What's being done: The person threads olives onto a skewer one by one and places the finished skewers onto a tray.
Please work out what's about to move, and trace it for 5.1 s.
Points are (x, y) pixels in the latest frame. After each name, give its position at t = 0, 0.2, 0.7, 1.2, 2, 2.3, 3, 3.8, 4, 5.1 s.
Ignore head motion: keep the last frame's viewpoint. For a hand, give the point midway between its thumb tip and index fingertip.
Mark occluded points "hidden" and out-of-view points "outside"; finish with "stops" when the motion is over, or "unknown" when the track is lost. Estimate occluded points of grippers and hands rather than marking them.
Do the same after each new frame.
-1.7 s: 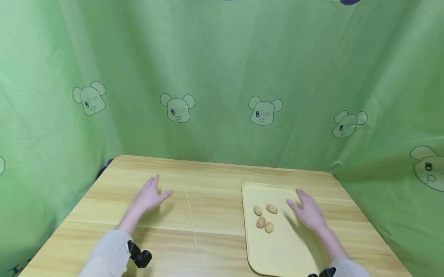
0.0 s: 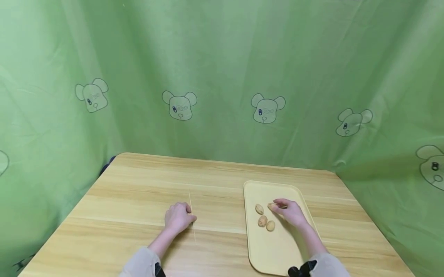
thin wooden skewer: (192, 216) (192, 215) (198, 213) (201, 207) (207, 206) (210, 206) (212, 216) (214, 222) stops
tan olive: (273, 207) (273, 207) (273, 207) (275, 208) (274, 205) (271, 208) (263, 216) (258, 220) (257, 221) (254, 221)
right hand: (283, 203) (282, 203) (283, 204) (284, 205) (284, 202) (281, 207) (274, 214) (268, 218) (267, 219) (263, 219)

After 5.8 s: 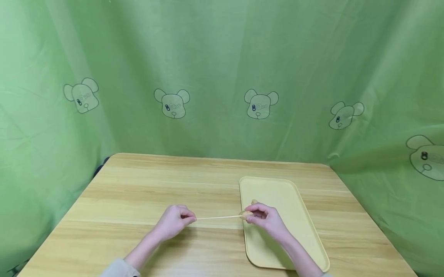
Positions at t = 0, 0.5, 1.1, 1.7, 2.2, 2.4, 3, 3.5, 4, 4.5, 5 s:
thin wooden skewer: (212, 218) (213, 218) (214, 213) (214, 213) (215, 213) (216, 212) (216, 210) (217, 209) (218, 209) (221, 211) (223, 209)
tan olive: (248, 215) (250, 216) (256, 212) (258, 212) (258, 213) (258, 212) (258, 210) (257, 210) (254, 209) stops
left hand: (207, 218) (210, 217) (203, 210) (204, 212) (204, 213) (203, 212) (202, 211) (203, 209) (203, 209) (205, 211) (207, 210)
right hand: (257, 214) (259, 215) (267, 211) (269, 211) (270, 212) (269, 211) (267, 211) (267, 210) (265, 209) stops

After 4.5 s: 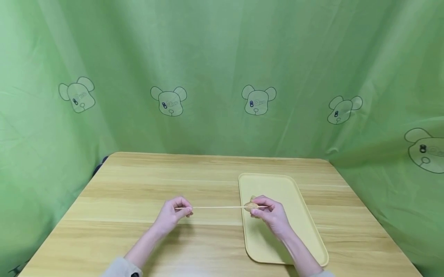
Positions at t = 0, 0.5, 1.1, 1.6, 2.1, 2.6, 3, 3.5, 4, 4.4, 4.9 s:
tan olive: (251, 207) (250, 206) (248, 208) (247, 210) (244, 210) (244, 208) (243, 208) (242, 209) (238, 209) (234, 209) (231, 210)
right hand: (262, 206) (261, 206) (258, 207) (258, 210) (256, 209) (255, 207) (254, 207) (253, 208) (250, 207) (245, 207) (242, 208)

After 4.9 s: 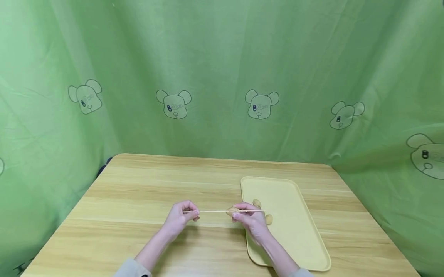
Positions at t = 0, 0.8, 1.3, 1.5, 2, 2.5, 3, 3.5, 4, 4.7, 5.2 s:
tan olive: (233, 212) (231, 212) (228, 212) (227, 212) (226, 212) stops
left hand: (210, 212) (215, 214) (216, 213) (216, 213) (217, 214) (216, 214) (218, 214) (218, 214) (218, 215) (221, 214) (222, 212)
right hand: (244, 210) (242, 211) (240, 211) (239, 211) (236, 212) stops

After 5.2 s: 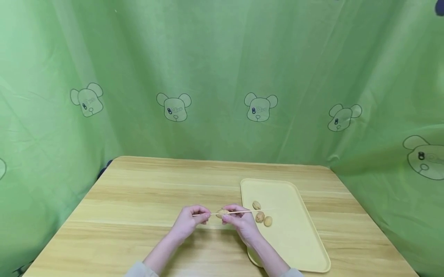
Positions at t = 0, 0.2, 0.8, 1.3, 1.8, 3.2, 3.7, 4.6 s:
tan olive: (223, 213) (223, 213) (223, 213) (225, 214) (222, 212) (210, 213) stops
left hand: (221, 213) (221, 212) (222, 213) (223, 214) (220, 212) (209, 214) stops
right hand: (233, 212) (234, 212) (235, 212) (235, 212) (244, 214) (281, 213) stops

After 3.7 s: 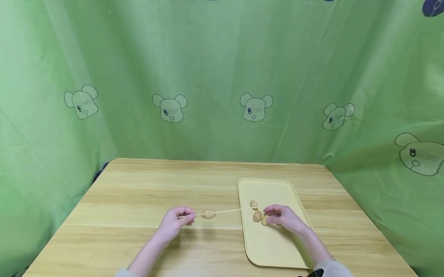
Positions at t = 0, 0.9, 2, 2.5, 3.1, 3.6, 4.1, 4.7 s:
tan olive: (266, 219) (270, 216) (264, 209) (262, 208) (262, 208) (260, 209) (259, 209) (257, 207)
right hand: (275, 214) (278, 212) (273, 208) (271, 207) (271, 208) (269, 209) (269, 210) (266, 207)

